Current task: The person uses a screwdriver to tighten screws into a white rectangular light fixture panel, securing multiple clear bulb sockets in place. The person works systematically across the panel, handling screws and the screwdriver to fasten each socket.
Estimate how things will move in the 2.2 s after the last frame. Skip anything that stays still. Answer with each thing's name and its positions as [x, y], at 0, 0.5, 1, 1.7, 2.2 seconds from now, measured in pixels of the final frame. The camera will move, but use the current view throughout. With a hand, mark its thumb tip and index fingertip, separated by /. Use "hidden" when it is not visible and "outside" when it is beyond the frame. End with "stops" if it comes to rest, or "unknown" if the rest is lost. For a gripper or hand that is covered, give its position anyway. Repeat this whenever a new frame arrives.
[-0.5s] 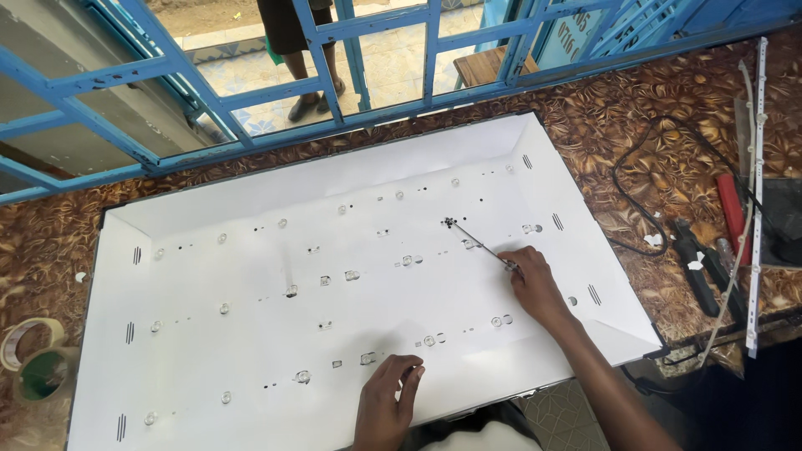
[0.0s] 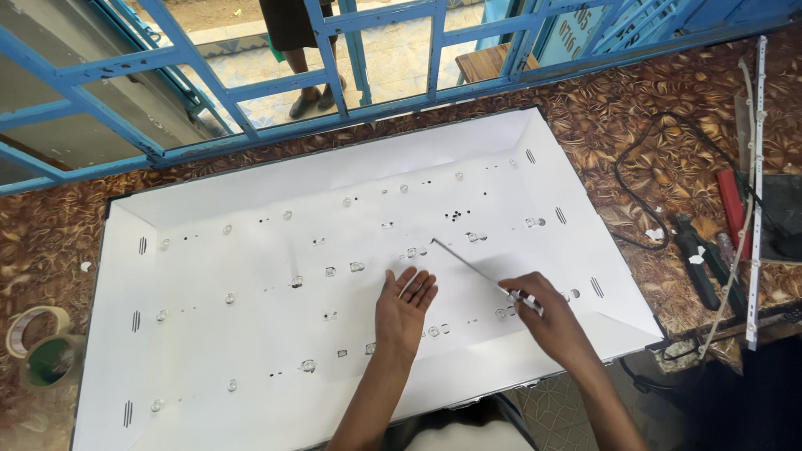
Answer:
long metal screwdriver: [491, 281] [491, 298] [493, 244] [471, 301] [506, 235]
left hand: [388, 271]/[414, 270] [356, 261]/[371, 280] [384, 257]/[399, 247] [386, 245]/[399, 263] [376, 251]/[388, 252]
right hand: [520, 304]/[499, 286] [529, 323]/[504, 303] [517, 266]/[503, 250] [503, 317]/[475, 303] [531, 259]/[516, 243]

